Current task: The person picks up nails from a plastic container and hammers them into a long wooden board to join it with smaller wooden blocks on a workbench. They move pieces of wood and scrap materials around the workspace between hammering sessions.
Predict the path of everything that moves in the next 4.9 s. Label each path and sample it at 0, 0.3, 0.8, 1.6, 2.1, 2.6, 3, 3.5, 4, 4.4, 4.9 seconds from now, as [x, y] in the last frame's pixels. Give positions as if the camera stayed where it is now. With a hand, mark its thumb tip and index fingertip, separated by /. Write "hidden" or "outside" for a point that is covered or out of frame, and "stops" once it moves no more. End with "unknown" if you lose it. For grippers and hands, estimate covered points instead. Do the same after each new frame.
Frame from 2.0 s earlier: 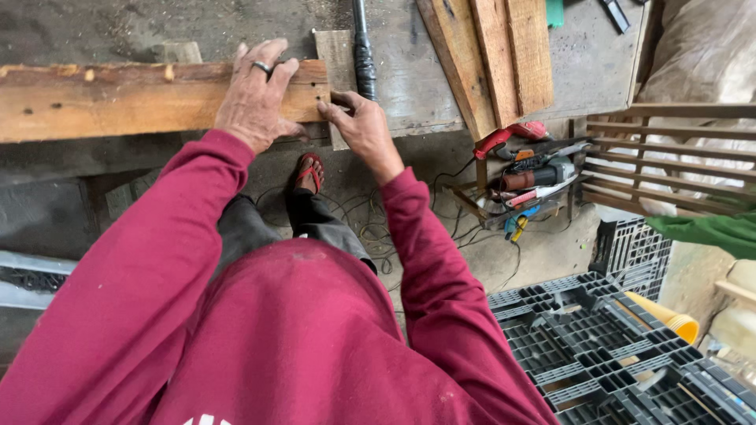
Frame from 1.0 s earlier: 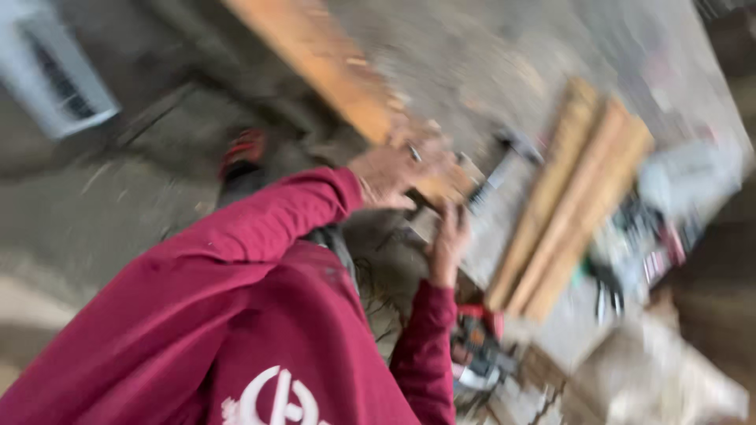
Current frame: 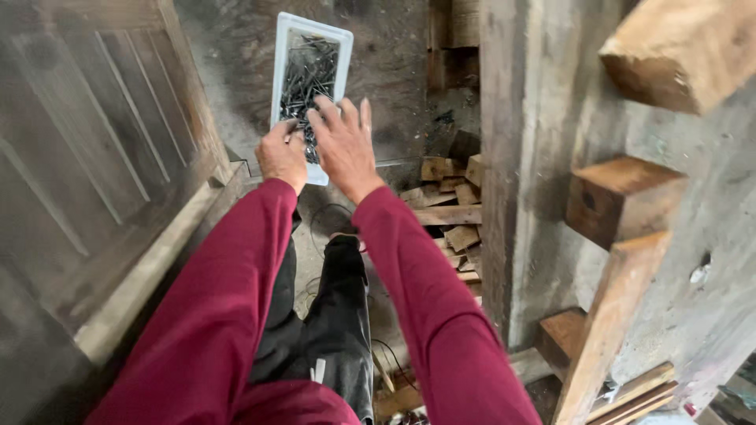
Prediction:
handful of nails: hidden hidden [301, 64] [318, 55] [324, 44] [328, 34] [320, 35] [389, 55] [400, 206] [452, 333] outside
left hand: [299, 130]/[295, 119] [298, 104]/[296, 94] [290, 36]/[285, 25] [311, 17]/[332, 25] [303, 4]/[321, 35] [322, 16]/[336, 16] [307, 3]/[325, 22] [367, 3]/[390, 28] [384, 157]/[394, 183] [455, 286]/[453, 308] [543, 420]/outside
right hand: [321, 139]/[314, 111] [313, 102]/[313, 95] [301, 71]/[303, 64] [346, 74]/[346, 56] [336, 72]/[338, 67] [353, 57]/[350, 59] [366, 59]/[364, 56] [412, 74]/[417, 71] [404, 219]/[408, 212] [451, 348]/[451, 343] outside

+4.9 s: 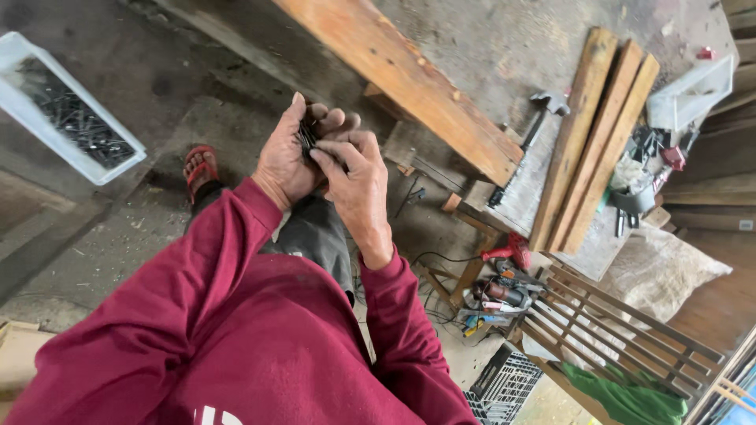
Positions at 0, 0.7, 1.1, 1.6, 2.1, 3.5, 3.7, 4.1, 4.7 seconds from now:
claw hammer with black grip: [528, 142] [528, 142] [528, 142] [528, 142] [528, 142] [470, 244] [454, 244] [451, 236] [475, 242]
handful of nails: [307, 136] [442, 198] [464, 163] [449, 127] [453, 179] [491, 172] hidden hidden hidden
left hand: [292, 96]/[312, 113] [451, 158]/[462, 157] [473, 104]/[481, 118] [470, 81]/[474, 101] [483, 161]/[477, 176] [502, 178]/[502, 174] [501, 180]/[502, 176] [496, 182]/[498, 177] [493, 181]/[497, 178]
right hand: [319, 155]/[325, 148] [495, 201]/[497, 194] [472, 183]/[474, 175] [464, 171]/[462, 169] [494, 193]/[492, 185] [454, 257]/[449, 253] [430, 258]/[428, 257] [433, 255]/[431, 252] [456, 254]/[444, 258]

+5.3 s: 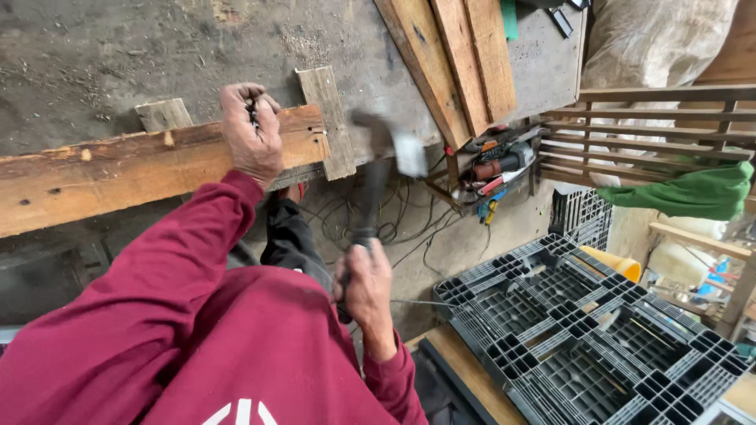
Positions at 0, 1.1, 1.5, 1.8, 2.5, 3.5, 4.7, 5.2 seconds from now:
claw hammer with black grip: [371, 201] [585, 365] [437, 233] [340, 207] [352, 216] [357, 215] [414, 264] [353, 238]
handful of nails: [253, 112] [247, 106] [242, 106] [253, 123] [275, 160] hidden [226, 108] [225, 104]
left hand: [258, 96]/[256, 91] [253, 95]/[252, 88] [247, 92]/[251, 85] [257, 95]/[264, 90] [269, 131]/[284, 126] [256, 155]/[255, 153] [239, 100]/[241, 85] [232, 98]/[234, 93]
right hand: [362, 248]/[356, 248] [412, 270]/[397, 258] [371, 262]/[367, 246] [336, 240]/[336, 251] [345, 251]/[345, 259] [345, 243]/[343, 252] [345, 274]/[344, 265] [340, 264]/[334, 266]

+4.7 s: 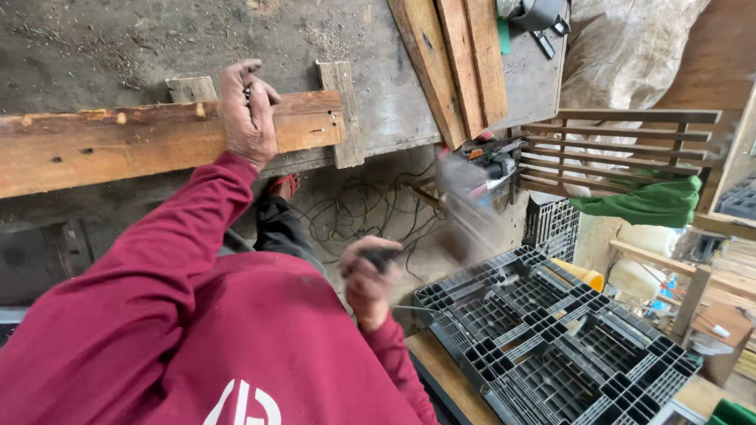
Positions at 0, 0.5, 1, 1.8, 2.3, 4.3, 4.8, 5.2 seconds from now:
claw hammer with black grip: [423, 234] [368, 214] [329, 205] [364, 194] [355, 189] [452, 87] [379, 156] [327, 166]
left hand: [261, 86]/[264, 72] [255, 82]/[257, 78] [268, 81]/[272, 64] [302, 90]/[294, 83] [316, 94]/[311, 88] [253, 82]/[251, 82] [250, 85]/[253, 85] [163, 181]/[174, 180]
right hand: [354, 248]/[351, 243] [346, 243]/[339, 247] [332, 234]/[332, 237] [350, 232]/[348, 235] [354, 224]/[358, 231] [454, 179]/[442, 166] [383, 205]/[384, 213] [339, 224]/[344, 218]

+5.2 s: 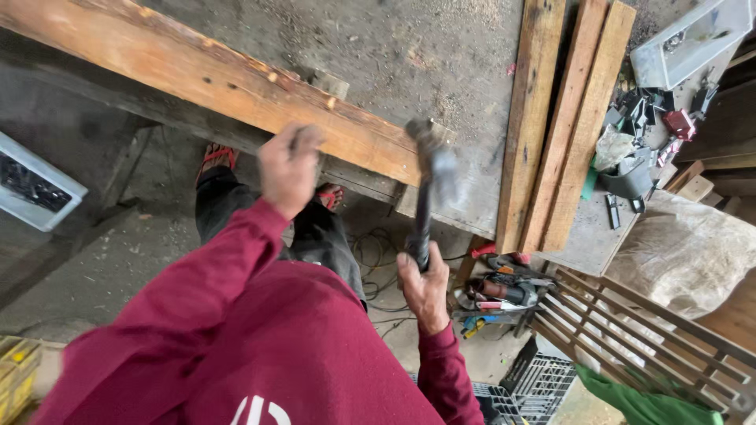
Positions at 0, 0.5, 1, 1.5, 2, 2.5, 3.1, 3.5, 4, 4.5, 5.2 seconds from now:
claw hammer with black grip: [424, 207] [232, 160] [201, 3] [221, 209] [364, 49] [356, 113] stops
handful of nails: hidden hidden hidden [5, 54] [30, 37] hidden hidden hidden hidden hidden hidden
long wooden board: [207, 77] [207, 77] [207, 77] [207, 77] [207, 77] [207, 77] [170, 41] [224, 74] [252, 84] [251, 81] [263, 87]
left hand: [313, 132]/[316, 137] [101, 60]/[17, 3] [18, 3]/outside [39, 56]/[41, 56] [82, 48]/[43, 23] outside outside [47, 50]/outside [226, 119]/[247, 37] [232, 117]/[242, 44] [237, 112]/[252, 46]
right hand: [401, 257]/[407, 255] [217, 200]/[241, 181] [161, 88]/[189, 83] [187, 247]/[217, 219] [341, 60]/[358, 52] [149, 116]/[183, 109] [36, 8]/[23, 16] [203, 113]/[239, 118] [223, 114]/[289, 120] [228, 121]/[294, 128] [231, 115]/[298, 115]

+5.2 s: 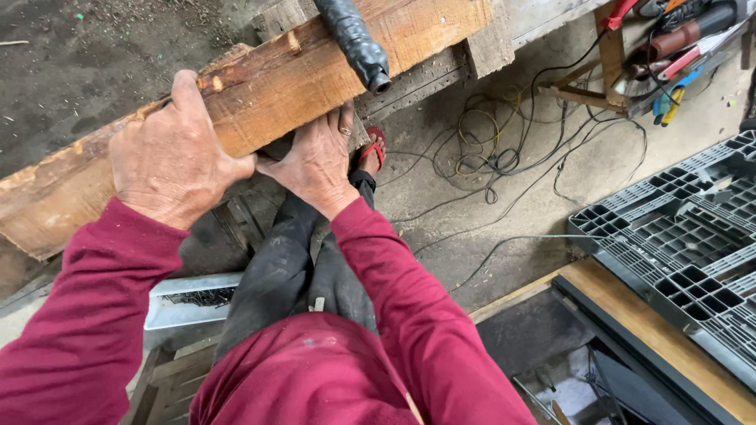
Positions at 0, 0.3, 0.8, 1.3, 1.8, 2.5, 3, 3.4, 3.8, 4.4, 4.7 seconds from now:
claw hammer with black grip: [350, 33] [350, 33] [350, 33] [350, 33] [350, 33] [350, 33] outside [356, 173] [376, 175] [364, 174] [387, 178]
handful of nails: hidden hidden hidden hidden hidden [208, 190] [212, 197] [196, 129] hidden hidden hidden
long wooden board: [242, 104] [232, 103] [215, 116] [217, 110] [212, 107] [84, 204] stops
brown wooden block: [278, 146] [281, 137] [268, 42] hidden hidden hidden hidden hidden hidden hidden hidden
left hand: [252, 154]/[186, 79] [251, 158]/[183, 76] [245, 164]/[179, 77] [250, 167]/[178, 74] [254, 168]/[181, 72] [169, 171]/[180, 156] [175, 174]/[180, 168] [215, 111]/[222, 111] [272, 109]/[264, 96] [281, 109]/[278, 100] [280, 110]/[276, 99]
right hand: [253, 158]/[296, 91] [264, 144]/[268, 76] [267, 142]/[248, 66] [262, 143]/[242, 48] [274, 142]/[249, 52] [293, 23]/outside outside [365, 238]/[366, 231] [369, 235]/[375, 236] [362, 244]/[372, 244] [362, 250]/[368, 247]

